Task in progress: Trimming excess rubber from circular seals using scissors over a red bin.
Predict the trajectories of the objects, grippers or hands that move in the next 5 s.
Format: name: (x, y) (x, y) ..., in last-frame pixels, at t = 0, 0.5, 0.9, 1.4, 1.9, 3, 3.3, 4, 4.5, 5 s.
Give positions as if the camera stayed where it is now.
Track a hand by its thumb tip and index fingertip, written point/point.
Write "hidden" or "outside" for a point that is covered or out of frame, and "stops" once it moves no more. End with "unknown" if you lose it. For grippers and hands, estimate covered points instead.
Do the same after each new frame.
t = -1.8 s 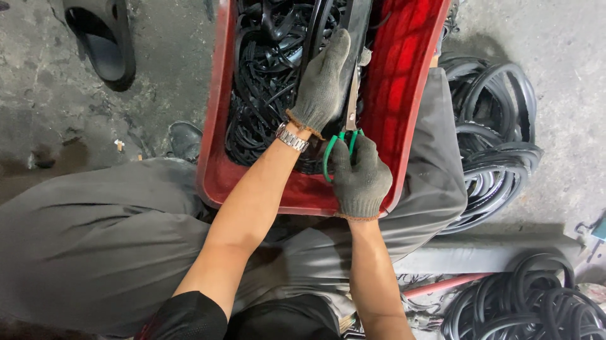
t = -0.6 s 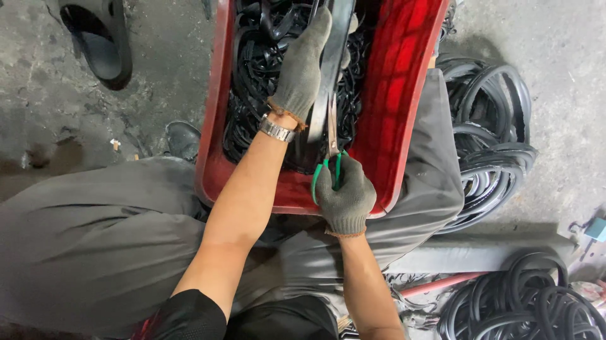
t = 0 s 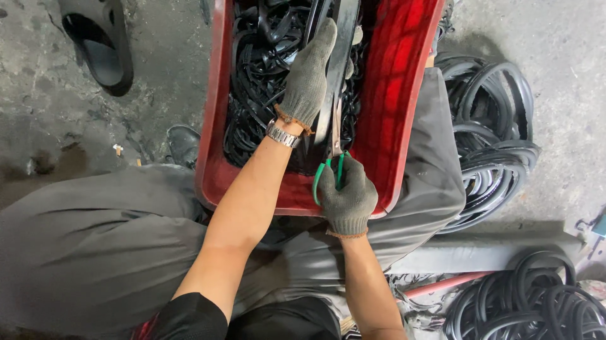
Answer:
green-handled scissors: (336, 151) (341, 146) (342, 144) (344, 140) (345, 136) (357, 119) (356, 140) (348, 162) (341, 145) (338, 153)
black rubber ring seal: (336, 66) (348, 62) (349, 62) (347, 63) (346, 62) (349, 69) (344, 77) (362, 66) (348, 66) (342, 66)
left hand: (332, 26)/(352, 32) (343, 33)/(362, 41) (345, 34)/(366, 49) (343, 39)/(358, 64) (338, 42)/(355, 58) (343, 49)/(364, 55) (340, 53)/(336, 26) (351, 44)/(364, 41) (342, 39)/(361, 42) (333, 36)/(354, 34)
right hand: (327, 166)/(344, 157) (329, 161)/(345, 159) (329, 158)/(344, 157) (332, 154)/(346, 152) (334, 151)/(346, 149) (350, 132)/(360, 136) (348, 156)/(359, 152) (336, 177)/(356, 164) (328, 160)/(348, 153) (326, 167)/(348, 156)

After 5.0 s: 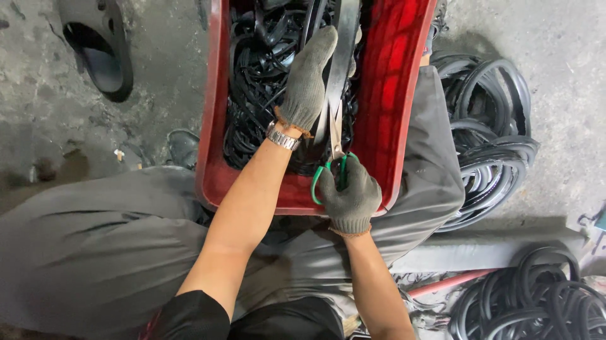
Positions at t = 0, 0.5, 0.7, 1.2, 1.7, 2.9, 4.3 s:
green-handled scissors: (337, 151) (338, 142) (342, 141) (342, 139) (343, 136) (354, 135) (352, 139)
black rubber ring seal: (339, 64) (342, 63) (347, 64) (348, 63) (345, 63) (342, 76) (347, 77)
left hand: (329, 34)/(351, 32) (329, 36)/(353, 31) (336, 39)/(357, 35) (334, 47)/(340, 29) (333, 44)/(341, 30) (332, 59)/(341, 39) (341, 42)/(344, 32)
right hand: (325, 166)/(346, 154) (323, 158)/(345, 149) (326, 158)/(348, 150) (327, 155)/(345, 156) (328, 152)/(345, 155) (345, 150)/(358, 151) (338, 156)/(358, 154)

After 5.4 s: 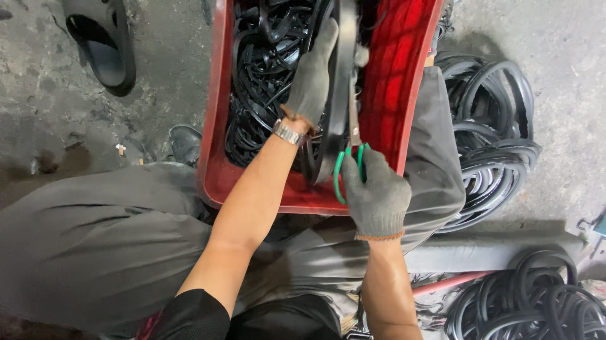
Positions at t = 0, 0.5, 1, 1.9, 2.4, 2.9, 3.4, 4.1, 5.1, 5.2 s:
green-handled scissors: (354, 140) (352, 159) (333, 142) (336, 138) (338, 138) (335, 141) (342, 134) (345, 127) (333, 151) (335, 151)
black rubber ring seal: (341, 80) (360, 62) (334, 61) (341, 62) (340, 61) (338, 64) (343, 63) (344, 63) (331, 68) (333, 68)
left hand: (333, 35)/(357, 55) (350, 14)/(373, 35) (324, 23)/(349, 22) (328, 41)/(342, 30) (324, 43)/(339, 34) (326, 45)/(343, 37) (331, 43)/(351, 44) (334, 50)/(346, 41) (321, 36)/(341, 40) (323, 44)/(332, 39)
right hand: (347, 157)/(361, 158) (344, 179)/(359, 166) (319, 158)/(339, 151) (324, 153)/(338, 152) (327, 153)/(340, 148) (324, 155)/(342, 148) (329, 149)/(344, 148) (336, 141)/(348, 147) (321, 166)/(336, 159) (323, 165)/(340, 157)

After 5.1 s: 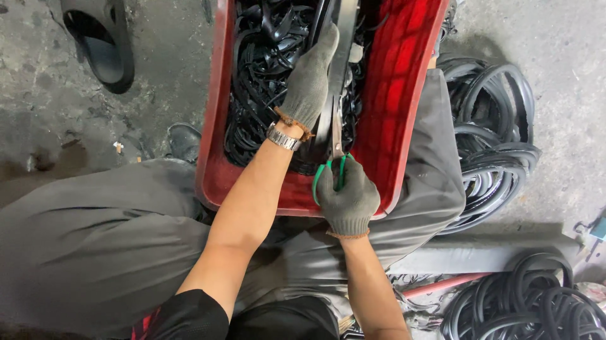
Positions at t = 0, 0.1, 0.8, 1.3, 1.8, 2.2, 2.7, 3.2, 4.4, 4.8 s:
green-handled scissors: (337, 151) (339, 151) (343, 140) (347, 132) (349, 127) (346, 141) (338, 158) (338, 147) (342, 141) (331, 163)
left hand: (329, 33)/(348, 38) (330, 41)/(340, 35) (341, 44)/(362, 67) (344, 47)/(354, 49) (341, 48)/(354, 61) (336, 41)/(351, 70) (339, 45)/(341, 35) (337, 45)/(340, 38) (331, 40)/(333, 38) (327, 29)/(350, 58)
right hand: (324, 166)/(340, 159) (326, 165)/(344, 157) (331, 154)/(345, 153) (339, 146)/(348, 151) (341, 141)/(348, 144) (338, 154)/(347, 154) (325, 172)/(341, 163) (327, 161)/(341, 161) (335, 154)/(344, 159) (321, 178)/(337, 170)

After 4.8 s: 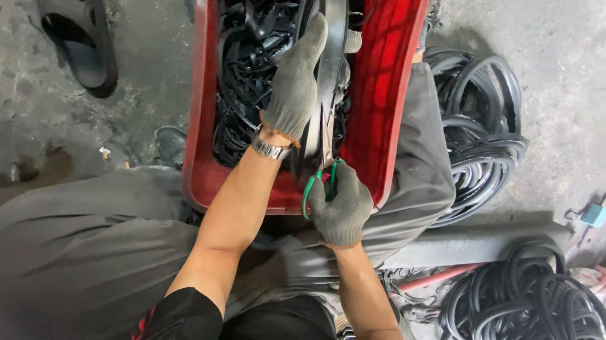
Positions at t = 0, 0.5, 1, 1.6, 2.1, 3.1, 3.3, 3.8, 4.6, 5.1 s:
green-handled scissors: (327, 161) (336, 147) (335, 142) (339, 131) (353, 113) (331, 157) (334, 154) (341, 137) (356, 121) (336, 159)
black rubber ring seal: (329, 70) (344, 62) (345, 64) (344, 59) (349, 65) (333, 74) (337, 73) (346, 71) (348, 75) (327, 81)
left hand: (318, 24)/(343, 53) (334, 33)/(366, 51) (335, 40)/(360, 58) (334, 39)/(358, 56) (342, 51)/(365, 62) (324, 34)/(351, 60) (331, 43)/(355, 62) (340, 42)/(356, 66) (345, 56)/(349, 48) (323, 29)/(348, 43)
right hand: (317, 176)/(333, 168) (322, 162)/(338, 159) (325, 154)/(340, 148) (329, 145)/(342, 150) (342, 124)/(352, 134) (323, 174)/(336, 167) (324, 168)/(340, 160) (331, 156)/(342, 152) (347, 134)/(358, 142) (328, 176)/(341, 170)

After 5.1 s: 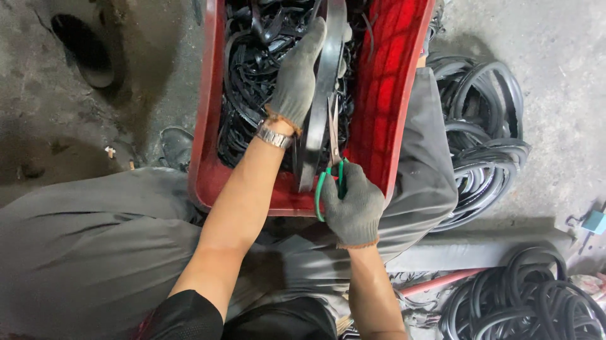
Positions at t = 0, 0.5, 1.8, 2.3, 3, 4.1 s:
green-handled scissors: (334, 158) (340, 166) (341, 144) (342, 137) (347, 129) (356, 115)
black rubber ring seal: (325, 80) (350, 72) (345, 64) stops
left hand: (319, 28)/(345, 42) (340, 39)/(358, 54) (336, 37)/(358, 38) (340, 39)/(364, 53) (340, 43)/(360, 43) (338, 42)/(345, 33)
right hand: (327, 175)/(340, 169) (330, 182)/(345, 167) (327, 159)/(346, 152) (327, 152)/(346, 151) (333, 144)/(350, 148) (346, 131)/(360, 140)

